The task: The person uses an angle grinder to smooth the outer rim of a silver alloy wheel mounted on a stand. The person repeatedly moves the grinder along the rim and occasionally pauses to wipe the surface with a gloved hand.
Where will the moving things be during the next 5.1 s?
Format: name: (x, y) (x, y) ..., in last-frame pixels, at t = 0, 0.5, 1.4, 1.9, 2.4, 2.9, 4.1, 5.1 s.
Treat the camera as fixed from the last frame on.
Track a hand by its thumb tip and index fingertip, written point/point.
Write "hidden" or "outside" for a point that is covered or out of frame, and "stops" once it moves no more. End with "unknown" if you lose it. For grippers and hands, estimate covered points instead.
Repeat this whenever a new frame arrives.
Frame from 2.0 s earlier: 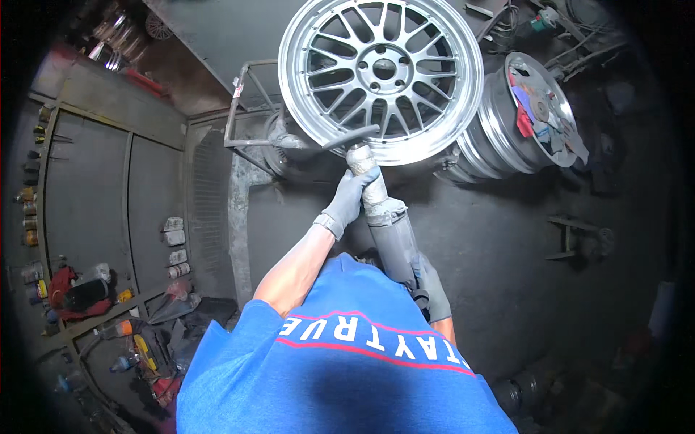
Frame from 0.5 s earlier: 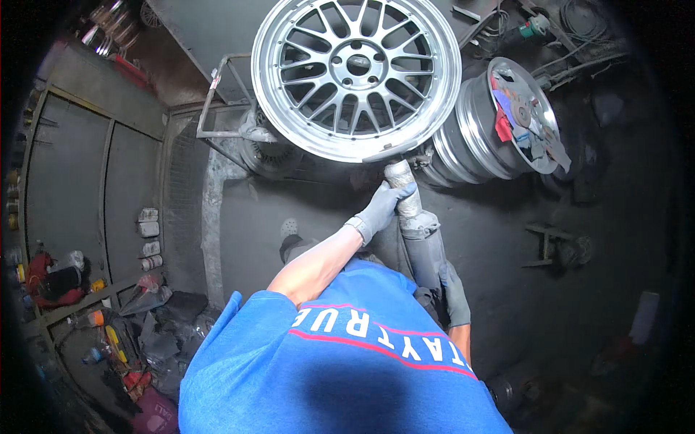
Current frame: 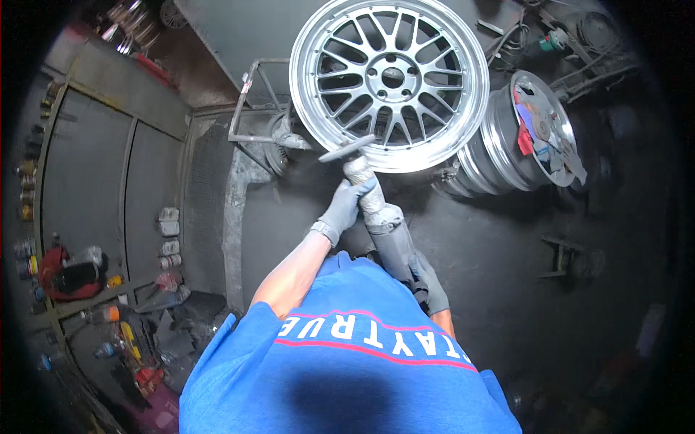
grey grinder with disc: (383, 221) (333, 211) (338, 218) (333, 216) (374, 230) (424, 242) (424, 242) (407, 239)
left hand: (372, 179)/(368, 171) (312, 162)/(315, 160) (294, 200)/(295, 191) (304, 186)/(305, 175) (365, 179)/(366, 180) (427, 194)/(423, 191) (425, 204)/(426, 201) (403, 202)/(406, 200)
right hand: (412, 258)/(408, 251) (371, 245)/(379, 235) (469, 86)/(480, 93) (385, 217)/(394, 209) (391, 273)/(395, 259) (437, 288)/(433, 279) (434, 282)/(438, 269) (424, 277)/(427, 266)

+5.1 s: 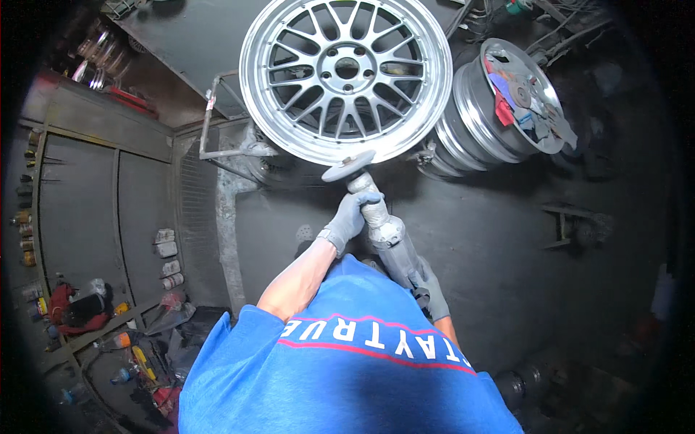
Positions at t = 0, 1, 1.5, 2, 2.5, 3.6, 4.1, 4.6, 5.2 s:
grey grinder with disc: (387, 233) (364, 209) (407, 221) (346, 218) (372, 229) (423, 222) (366, 211) (433, 219) (381, 212)
left hand: (375, 196)/(379, 193) (342, 166)/(337, 159) (403, 172)/(395, 171) (350, 168)/(347, 166) (374, 179)/(371, 175) (411, 174)/(407, 169) (348, 165)/(342, 160) (418, 171)/(411, 166) (357, 172)/(352, 167)
right hand: (409, 270)/(414, 257) (403, 240)/(393, 236) (437, 264)/(418, 262) (370, 267)/(355, 264) (392, 281)/(381, 274) (452, 266)/(446, 263) (404, 248)/(397, 246) (462, 258)/(456, 252) (419, 244)/(414, 235)

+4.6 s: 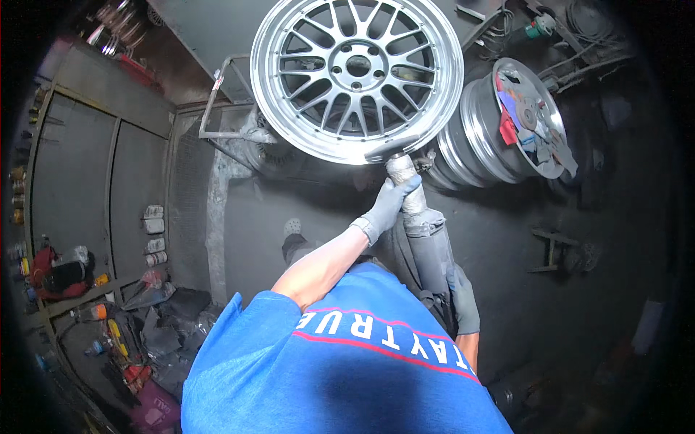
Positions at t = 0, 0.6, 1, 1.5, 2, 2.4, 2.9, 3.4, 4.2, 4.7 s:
grey grinder with disc: (425, 227) (373, 213) (424, 229) (405, 229) (399, 231) (417, 229) (355, 218) (313, 204) (313, 224) (306, 215)
left hand: (415, 177)/(409, 171) (354, 170)/(350, 164) (411, 186)/(408, 179) (392, 187)/(387, 180) (390, 186)/(385, 180) (408, 182)/(401, 175) (343, 170)/(341, 163) (298, 151)/(300, 153) (264, 211)/(265, 200) (270, 193)/(269, 181)
right hand: (449, 268)/(443, 262) (407, 250)/(403, 241) (447, 266)/(442, 256) (433, 266)/(430, 257) (430, 270)/(425, 263) (443, 272)/(436, 267) (383, 263)/(381, 256) (346, 245)/(359, 235) (441, 59)/(452, 65) (396, 162)/(402, 163)

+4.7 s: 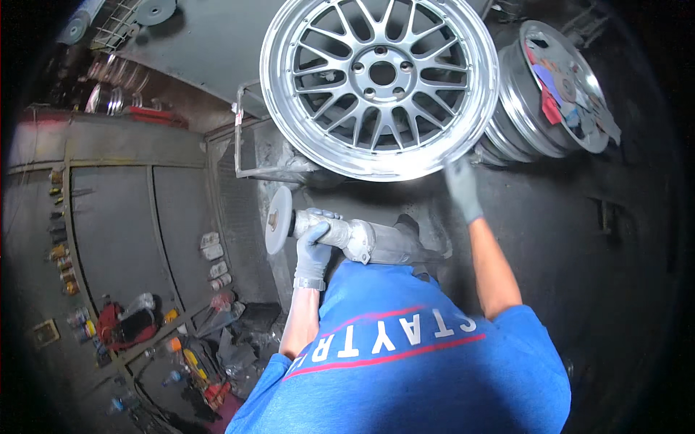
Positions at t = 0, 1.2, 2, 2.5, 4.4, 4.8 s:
grey grinder with disc: (362, 241) (450, 229) (382, 231) (457, 233) (430, 238) (435, 239)
left hand: (322, 228)/(318, 214) (443, 177)/(442, 176) (380, 177)/(380, 178) (444, 181)/(445, 177) (410, 192)/(407, 186) (418, 196)/(414, 189)
right hand: (441, 164)/(446, 161) (472, 291)/(470, 276) (396, 296)/(398, 279) (473, 295)/(474, 280) (458, 285)/(461, 266) (461, 285)/(464, 269)

